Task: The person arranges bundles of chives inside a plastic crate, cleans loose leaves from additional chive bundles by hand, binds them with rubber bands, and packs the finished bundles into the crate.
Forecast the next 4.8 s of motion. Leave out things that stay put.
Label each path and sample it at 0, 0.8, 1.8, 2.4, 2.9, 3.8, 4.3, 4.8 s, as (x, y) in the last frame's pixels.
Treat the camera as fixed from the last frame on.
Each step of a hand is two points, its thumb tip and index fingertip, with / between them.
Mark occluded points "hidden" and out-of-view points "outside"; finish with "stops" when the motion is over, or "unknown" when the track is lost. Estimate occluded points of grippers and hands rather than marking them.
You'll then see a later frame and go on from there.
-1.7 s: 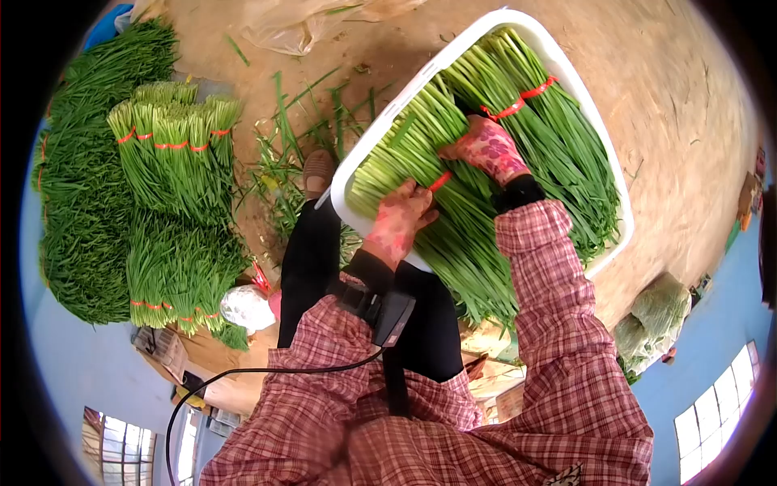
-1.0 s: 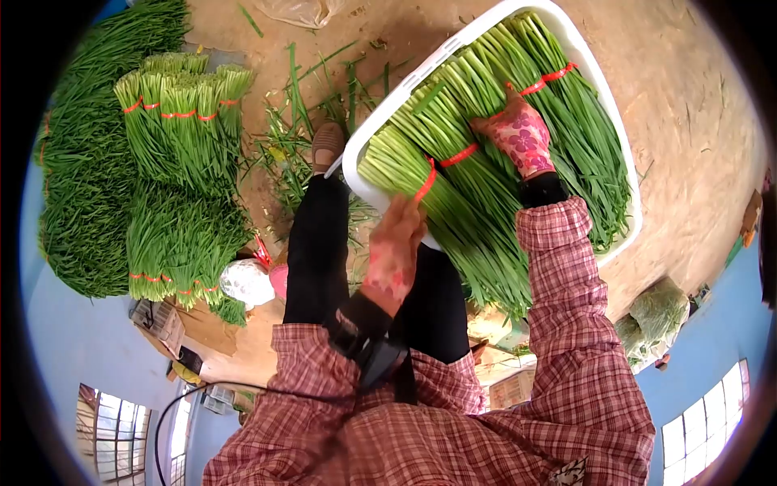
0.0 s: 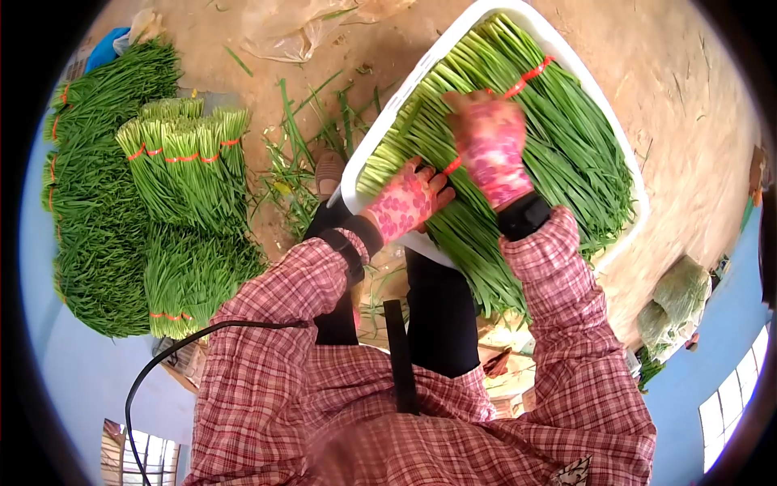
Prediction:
chive bundle with red band: (447, 228) (443, 239) (447, 231) (458, 243) (455, 233) (469, 243) (482, 252) (472, 247)
left hand: (428, 211)/(445, 190) (440, 214)/(452, 194) (429, 202)/(440, 191) (447, 253)/(503, 237) (441, 236)/(488, 223) (470, 275)/(513, 235) (479, 336)/(499, 327) (482, 268)/(524, 223)
right hand: (455, 118)/(454, 96) (441, 165)/(452, 151) (438, 167)/(450, 132) (484, 268)/(476, 248) (519, 237)/(489, 220) (573, 236)/(573, 235) (560, 326)/(563, 318) (555, 251)/(556, 243)

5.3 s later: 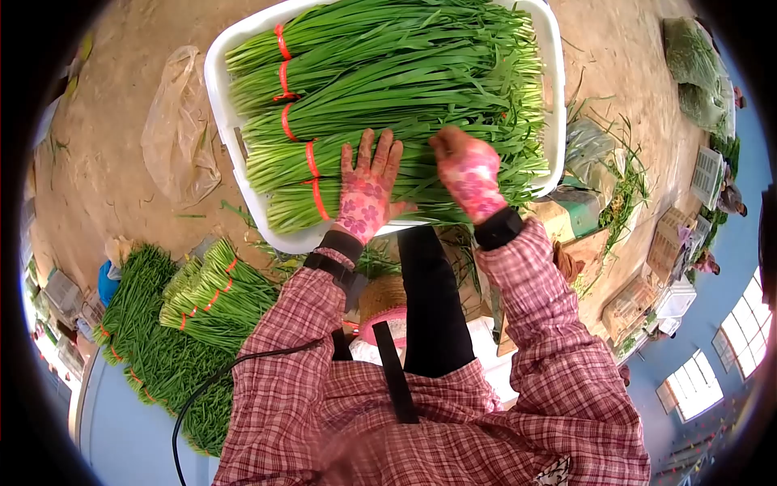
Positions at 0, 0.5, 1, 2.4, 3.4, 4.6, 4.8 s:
chive bundle with red band: (379, 200) (389, 203) (389, 191) (398, 195) stops
left hand: (411, 209)/(396, 140) (420, 227)/(441, 165) (420, 213)/(441, 160) (469, 152)/(458, 86) (455, 77)/(447, 28) (440, 160)/(449, 114) (444, 162)/(458, 112)
right hand: (431, 140)/(441, 138) (441, 227)/(435, 215) (460, 204)/(451, 197) (571, 101)/(572, 96) (466, 22)/outside (467, 141)/(462, 117) (494, 228)/(482, 218)

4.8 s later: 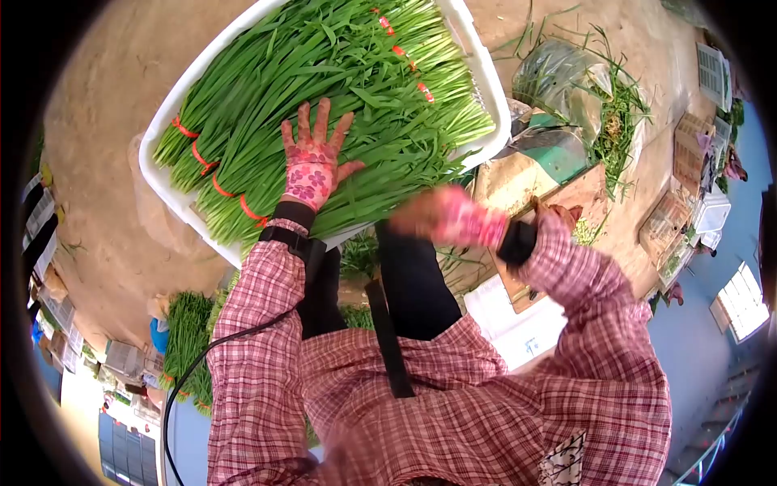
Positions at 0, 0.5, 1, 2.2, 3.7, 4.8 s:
chive bundle with red band: (334, 207) (323, 202) (316, 206) stops
left hand: (358, 165)/(349, 113) (377, 202)/(381, 153) (373, 199)/(381, 146) (384, 188)/(385, 141) (335, 144)/(294, 102) (334, 154)/(297, 101)
right hand: (408, 227)/(394, 220) (400, 198)/(389, 191) (385, 166)/(381, 148) (310, 121)/(279, 89) (309, 94)/(281, 67) outside

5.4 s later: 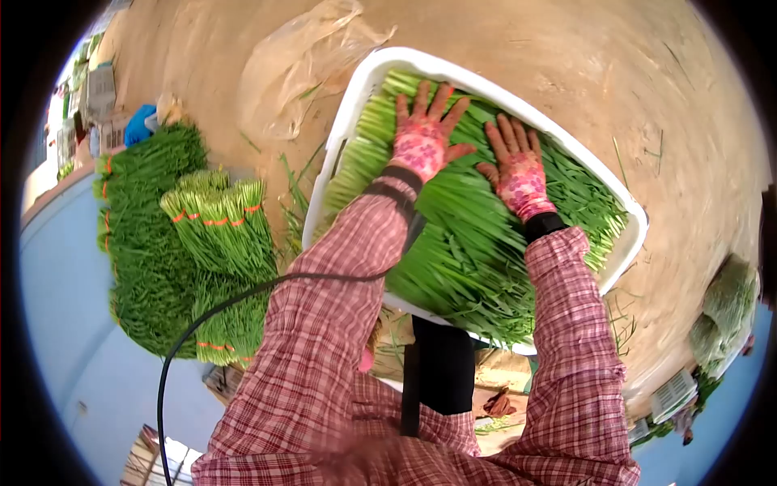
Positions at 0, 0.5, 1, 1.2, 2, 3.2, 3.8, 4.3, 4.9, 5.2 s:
chive bundle with red band: (194, 237) (194, 237) (194, 237) (194, 237) (196, 221) (217, 295) (189, 303) (188, 339) (213, 344) (206, 338)
long thin chive leaf: hidden hidden hidden hidden hidden hidden hidden (75, 342) (75, 304) hidden
left hand: (470, 148)/(462, 99) (412, 298)/(437, 266) (422, 302)/(436, 267) (328, 274)/(316, 245) (185, 209)/(172, 211) (192, 326)/(196, 311) (172, 346)/(180, 326) (169, 372)/(173, 356) (194, 375)/(199, 364) (186, 373)/(188, 356)
right hand: (480, 164)/(490, 124) (433, 330)/(414, 297) (425, 320)/(416, 293) (361, 325)/(350, 306) (280, 315)/(280, 310) (210, 314)/(217, 301) (82, 342)/(82, 322) (99, 361)/(102, 357) unknown

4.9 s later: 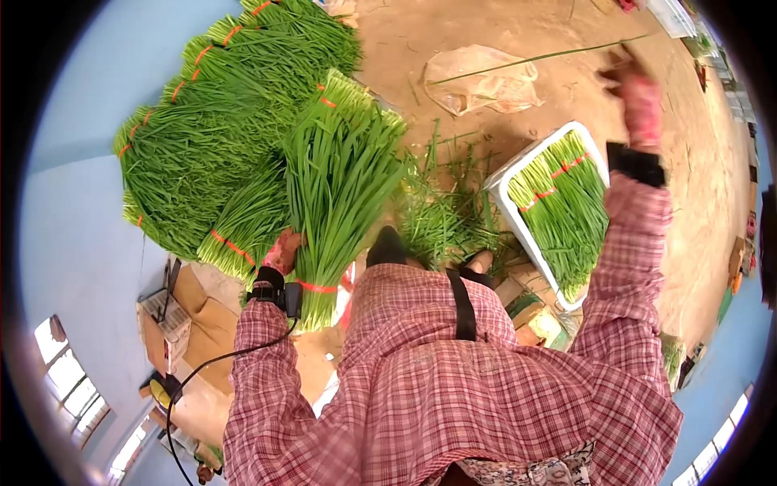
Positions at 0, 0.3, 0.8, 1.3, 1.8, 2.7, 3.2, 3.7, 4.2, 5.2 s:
chive bundle with red band: (330, 219) (341, 205) (359, 214) (366, 221) (371, 203) (447, 163) (441, 175) (429, 175) (422, 178) (429, 183)
left hand: (302, 237)/(308, 229) (304, 226)/(309, 211) (328, 226)/(333, 212) (318, 220)/(332, 214) (330, 218)/(337, 201) (374, 171)/(385, 167) (428, 181)/(431, 176) (418, 203)/(414, 189) (412, 195)/(407, 188) (403, 208)/(415, 177)
right hand: (618, 57)/(613, 43) (417, 110)/(417, 88) (428, 84)/(424, 69) (456, 147)/(458, 141) (470, 159)/(467, 165) (473, 187)/(448, 195) (471, 192)/(475, 179) (458, 155)/(461, 153) (483, 147)/(477, 147) (542, 98)/(546, 89)

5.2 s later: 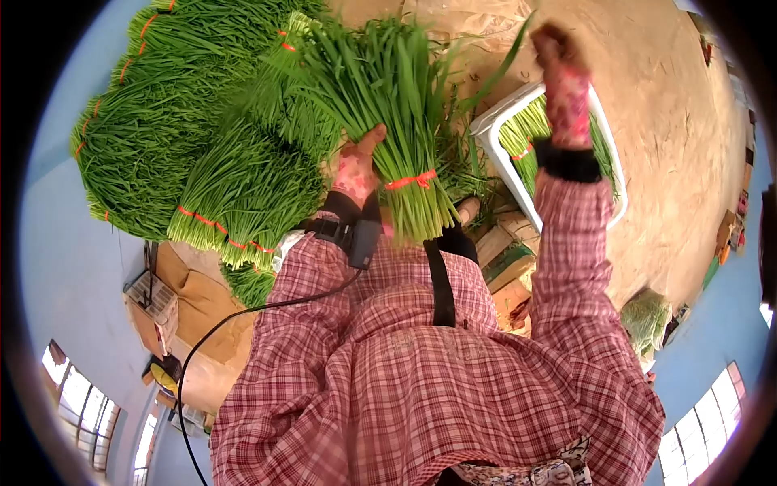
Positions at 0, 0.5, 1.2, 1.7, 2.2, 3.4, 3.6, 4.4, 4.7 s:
chive bundle with red band: (396, 131) (406, 134) (436, 81) (452, 118) (394, 128) (392, 122) (371, 115) (355, 66) (364, 61)
single chive stalk: hidden hidden hidden hidden hidden (501, 111) (675, 95) hidden hidden
left hand: (366, 162)/(378, 126) (369, 103)/(385, 108) (455, 162)/(413, 63) (467, 163)/(426, 92) (413, 173)/(364, 108) (415, 163)/(373, 104) (389, 152)/(349, 97) (379, 99)/(323, 53) (369, 85)/(326, 53)
right hand: (535, 33)/(540, 24) (463, 159)/(456, 104) (454, 139)/(466, 45) (549, 74)/(545, 55) (470, 59)/(466, 45) (476, 92)/(467, 91) unknown

